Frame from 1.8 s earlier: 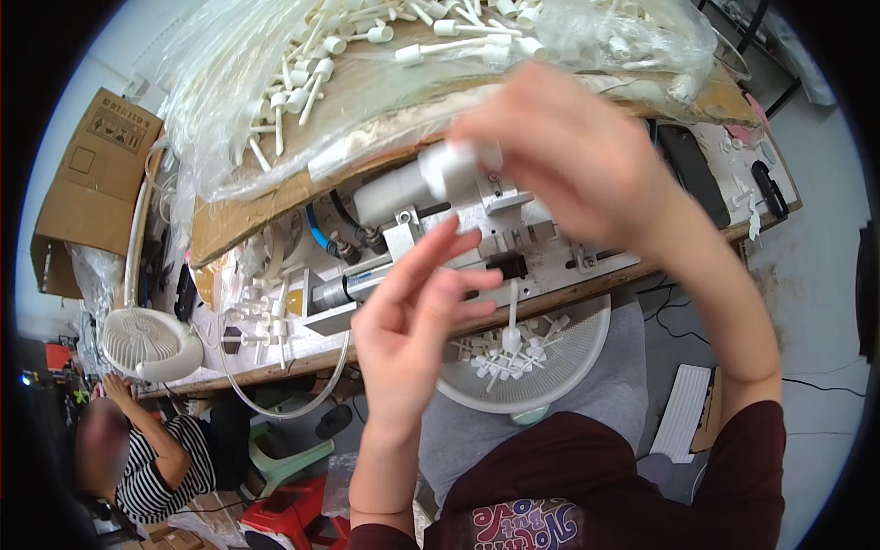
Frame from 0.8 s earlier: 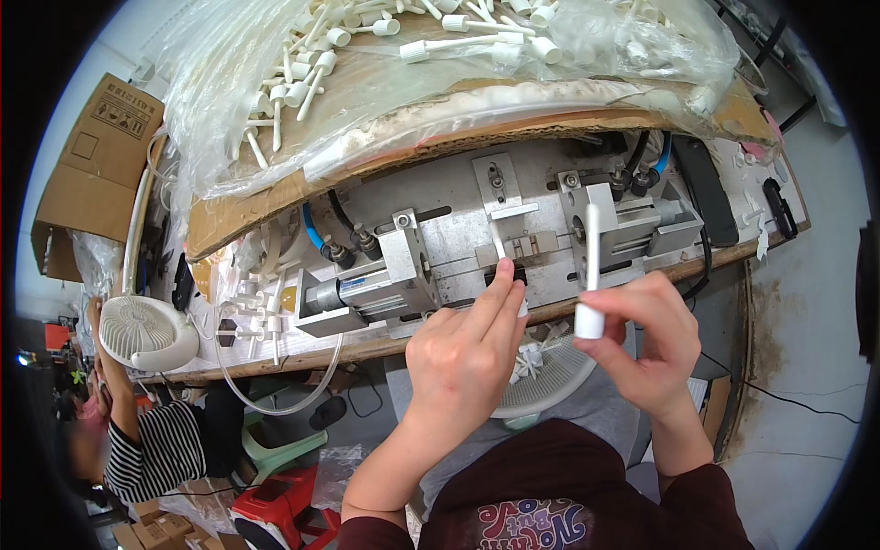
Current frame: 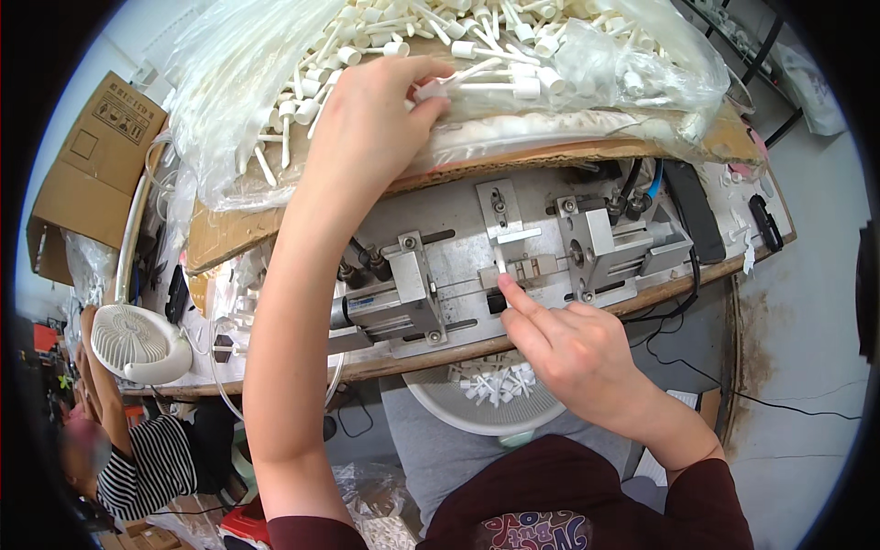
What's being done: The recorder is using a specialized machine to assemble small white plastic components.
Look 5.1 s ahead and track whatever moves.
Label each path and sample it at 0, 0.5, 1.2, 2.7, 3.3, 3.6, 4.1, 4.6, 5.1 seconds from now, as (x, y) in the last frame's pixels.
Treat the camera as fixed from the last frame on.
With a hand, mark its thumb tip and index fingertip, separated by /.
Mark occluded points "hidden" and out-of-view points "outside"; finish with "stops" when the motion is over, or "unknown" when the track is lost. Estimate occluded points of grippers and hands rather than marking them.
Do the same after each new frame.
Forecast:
white plastic cap with stem: (502, 265) (506, 336) hidden hidden hidden hidden hidden hidden hidden
white plastic cap with stem: (451, 80) (488, 258) (503, 255) hidden hidden hidden hidden hidden hidden
bunch of white stemmed caps: (514, 87) (508, 68) (522, 59) (467, 388) (427, 387) (434, 379) (434, 366) (458, 363) hidden
white plastic cap with stem: hidden hidden hidden (531, 333) (504, 264) (509, 283) hidden hidden hidden
left hand: (442, 93)/(444, 65) (487, 330)/(495, 284) (516, 334)/(513, 306) (508, 385)/(507, 350) (404, 355)/(441, 378) (402, 353)/(441, 372) (406, 359)/(468, 354) (397, 361)/(491, 327) (499, 389)/(469, 309)
right hand: (531, 340)/(528, 329) (488, 64)/(509, 30) (526, 76)/(500, 51) (541, 380)/(534, 346) (538, 339)/(517, 306) (519, 400)/(496, 371) (533, 337)/(530, 321) (516, 400)/(496, 375) (536, 338)/(529, 318)

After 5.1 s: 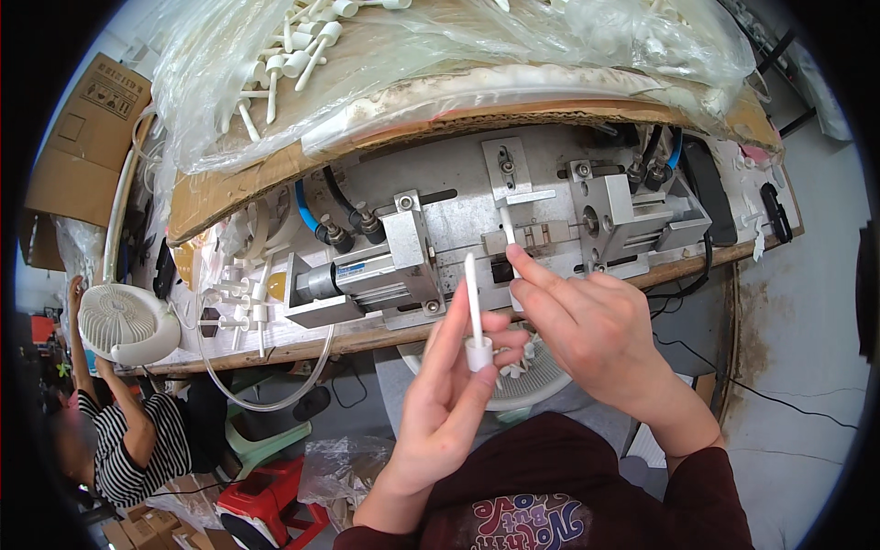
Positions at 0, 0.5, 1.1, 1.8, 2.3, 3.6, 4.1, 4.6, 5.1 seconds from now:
white plastic cap with stem: (510, 242) (511, 264) hidden hidden hidden hidden hidden hidden hidden
white plastic cap with stem: (476, 319) (407, 337) (437, 349) (500, 343) (525, 291) (512, 249) (509, 239) (528, 262) hidden
white plastic cap with stem: hidden hidden hidden hidden (566, 83) (515, 200) (584, 252) (516, 293) (509, 240)
white plastic cap with stem: hidden hidden hidden hidden (533, 53) (533, 53) (533, 53) (533, 53) (528, 70)
left hand: (500, 375)/(469, 285) (447, 383)/(409, 353) (468, 389)/(446, 369) (516, 384)/(503, 361) (532, 336)/(527, 308) (519, 310)/(524, 278) (518, 312)/(521, 279) (531, 353)/(525, 310) (522, 312)/(525, 282)
right hand: (541, 319)/(535, 298) (407, 83)/(402, 52) (184, 112)/(188, 78) (338, 78)/(298, 49) (510, 21)/outside (530, 249)/(537, 237) (637, 197)/(612, 175) (580, 120)/(576, 99) (513, 95)/(544, 74)

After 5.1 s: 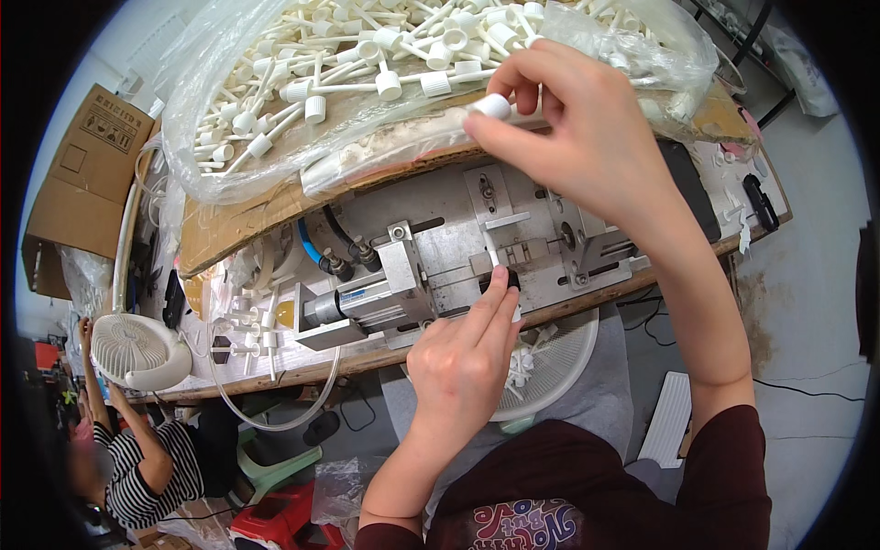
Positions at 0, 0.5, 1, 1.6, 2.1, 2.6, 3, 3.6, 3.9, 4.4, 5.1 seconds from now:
white plastic cap with stem: (495, 260) (501, 297) hidden hidden hidden hidden hidden hidden hidden hidden hidden
white plastic cap with stem: (495, 106) (513, 285) (492, 256) hidden hidden hidden hidden hidden hidden hidden hidden
white plastic cap with stem: (457, 80) (457, 80) (446, 82) (496, 273) (496, 259) hidden hidden hidden hidden hidden hidden
bunch of white stemmed caps: hidden hidden hidden (526, 62) (610, 80) (453, 284) (403, 333) (480, 410) (435, 417) (444, 414) hidden
white plastic cap with stem: hidden hidden hidden hidden hidden (506, 313) (496, 269) (500, 280) hidden hidden hidden
white plastic cap with stem: hidden hidden hidden hidden hidden hidden hidden hidden (519, 297) (494, 259) hidden
left hand: (512, 325)/(511, 297) (428, 145)/(415, 118) (435, 119)/(432, 82) (510, 337)/(509, 308) (530, 331)/(515, 288) (470, 293)/(516, 295) (432, 344)/(451, 317) (472, 385)/(478, 352) (447, 365)/(442, 330) (439, 368)/(437, 328) (446, 383)/(410, 311)
right hand: (484, 130)/(512, 107) (543, 340)/(533, 318) (519, 323)/(515, 299) (515, 69)/(509, 33) (584, 100)/(591, 47) (523, 365)/(515, 329) (525, 334)/(513, 307) (523, 414)/(501, 369) (546, 348)/(533, 320) (522, 331)/(512, 309) (526, 337)/(521, 313)

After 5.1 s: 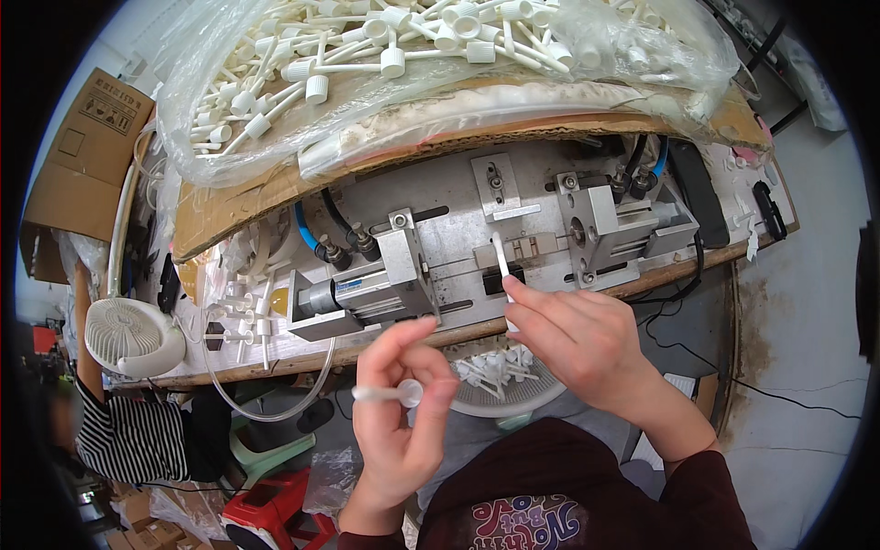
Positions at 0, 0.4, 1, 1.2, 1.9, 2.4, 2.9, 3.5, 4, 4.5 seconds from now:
white plastic cap with stem: (389, 393) (436, 331) (498, 254) (501, 249) (527, 308) hidden hidden hidden hidden hidden
bunch of white stemmed caps: hidden hidden (448, 43) (468, 51) (594, 41) (497, 306) (433, 365) (440, 366) (405, 373) (447, 359)
white plastic cap with stem: hidden hidden hidden hidden hidden (517, 318) (501, 258) (504, 276) hidden hidden
left hand: (446, 381)/(411, 304) (451, 393)/(429, 330) (506, 327)/(506, 300) (509, 322)/(512, 293) (550, 357)/(519, 284) (455, 289)/(513, 267) (419, 343)/(457, 354) (448, 350)/(488, 324) (391, 350)/(436, 351) (455, 352)/(487, 311)
right hand: (529, 335)/(526, 310) (517, 327)/(517, 298) (429, 68)/(443, 30) (457, 70)/(463, 39) (554, 94)/(554, 40) (520, 369)/(507, 336) (530, 328)/(520, 301) (518, 402)/(501, 377) (529, 330)/(518, 304) (517, 403)/(494, 380)

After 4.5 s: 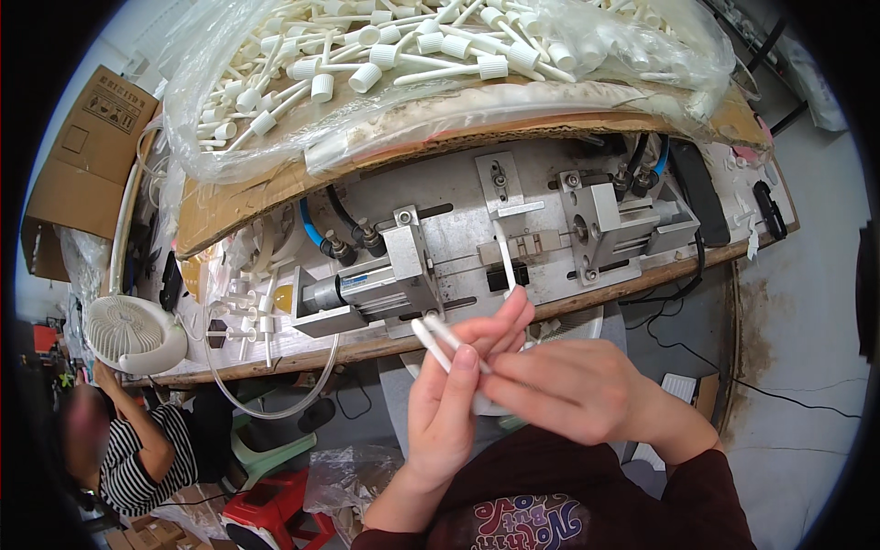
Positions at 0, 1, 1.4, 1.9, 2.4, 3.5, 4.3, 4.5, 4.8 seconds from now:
white plastic cap with stem: hidden (499, 280) (501, 243) (502, 244) hidden hidden hidden hidden hidden
bunch of white stemmed caps: hidden (507, 55) (462, 67) outside (587, 252) (646, 288) (644, 292) (611, 305) (583, 320)
white plastic cap with stem: hidden hidden hidden hidden hidden (508, 292) (509, 272) (509, 272) hidden
left hand: (459, 348)/(491, 307) (506, 336)/(504, 305) (512, 319)/(517, 291) (527, 319)/(521, 278) (556, 316)/(525, 257) (514, 343)/(516, 311) (554, 346)/(549, 303) (577, 362)/(584, 316) (556, 369)/(568, 328)
right hand: (521, 399)/(499, 376) (497, 53)/(508, 10) (447, 79)/(460, 50) (502, 13)/(500, 6) (574, 229)/(523, 230) (665, 267)/(646, 254) (662, 281)/(642, 261) (626, 299)/(600, 278) (596, 312)/(564, 296)

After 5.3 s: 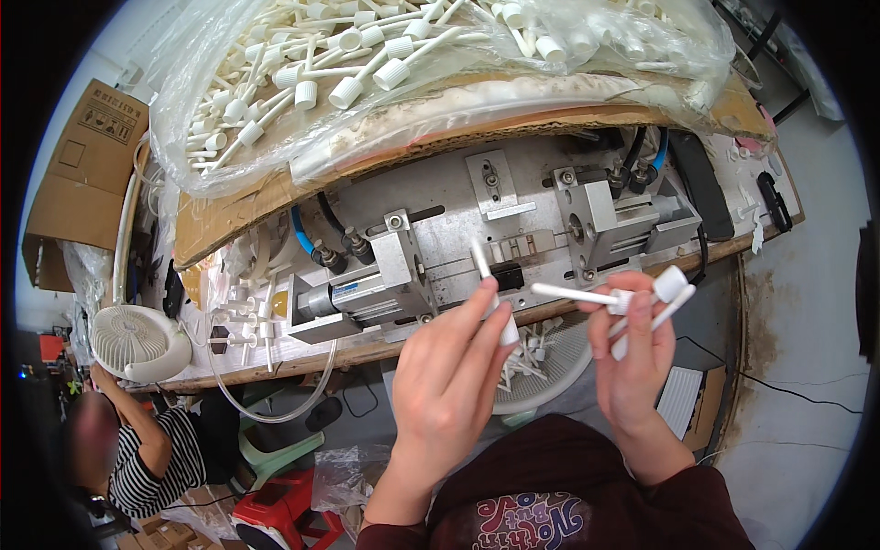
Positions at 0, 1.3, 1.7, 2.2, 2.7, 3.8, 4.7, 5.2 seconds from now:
bunch of white stemmed caps: (635, 301) (631, 316) (578, 374) hidden hidden hidden hidden hidden
white plastic cap with stem: hidden (497, 257) (501, 277) hidden hidden hidden hidden hidden
white plastic cap with stem: hidden hidden hidden (647, 337) (591, 330) (501, 244) hidden hidden
white plastic cap with stem: hidden hidden hidden hidden hidden outside (498, 344) (497, 252)
white plastic cap with stem: hidden hidden hidden hidden hidden (484, 30) (613, 300) (646, 285)
left hand: (500, 346)/(506, 309) (504, 325)/(507, 295) (534, 375)/(535, 334) (507, 334)/(509, 301) (542, 369)/(545, 320) (517, 321)/(513, 291) (510, 392)/(503, 345) (509, 322)/(514, 290)
right hand: (639, 295)/(606, 278) (599, 328)/(580, 318) (571, 357)/(555, 319) (634, 331)/(606, 327) (603, 309)/(579, 316) outside/(479, 3) (582, 316)/(584, 278) (662, 309)/(647, 258)

